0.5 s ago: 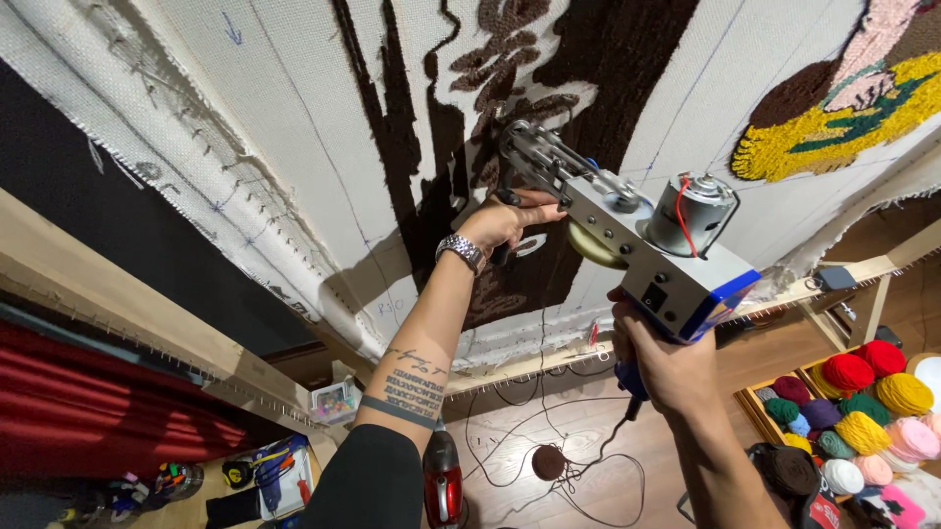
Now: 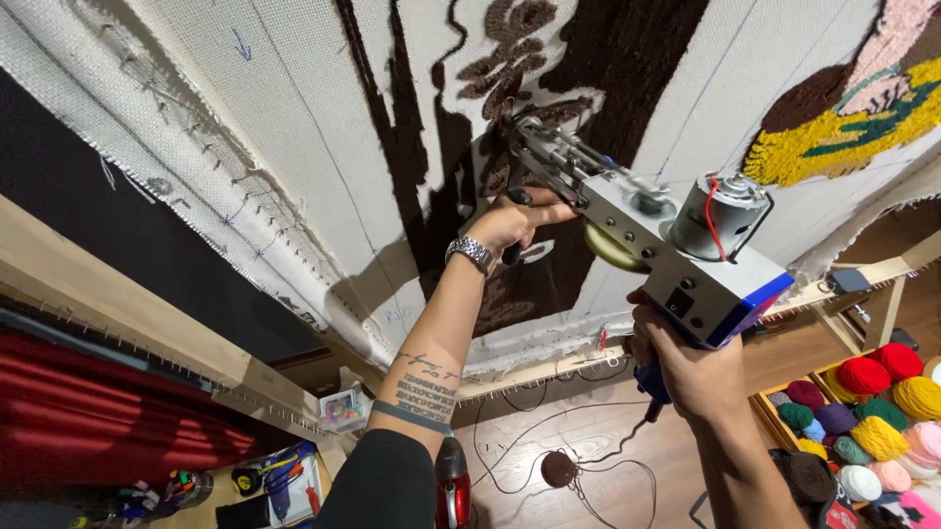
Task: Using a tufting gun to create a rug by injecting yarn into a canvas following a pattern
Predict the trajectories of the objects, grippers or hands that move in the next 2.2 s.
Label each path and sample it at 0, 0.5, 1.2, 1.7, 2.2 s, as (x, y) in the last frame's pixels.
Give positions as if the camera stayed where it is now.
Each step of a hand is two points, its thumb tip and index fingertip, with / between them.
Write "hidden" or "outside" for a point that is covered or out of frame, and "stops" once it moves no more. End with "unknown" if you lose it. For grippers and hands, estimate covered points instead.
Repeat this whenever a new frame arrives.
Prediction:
silver and blue tufting gun: (666, 253) (708, 275) (778, 318) (807, 308) (764, 312)
left hand: (573, 215)/(561, 202) (594, 240)/(585, 230) (628, 270)/(632, 260) (643, 268)/(647, 265) (605, 294)/(603, 289)
right hand: (645, 310)/(638, 308) (686, 355)/(689, 358) (758, 410)/(731, 362) (792, 407)/(767, 357) (748, 408)/(720, 356)

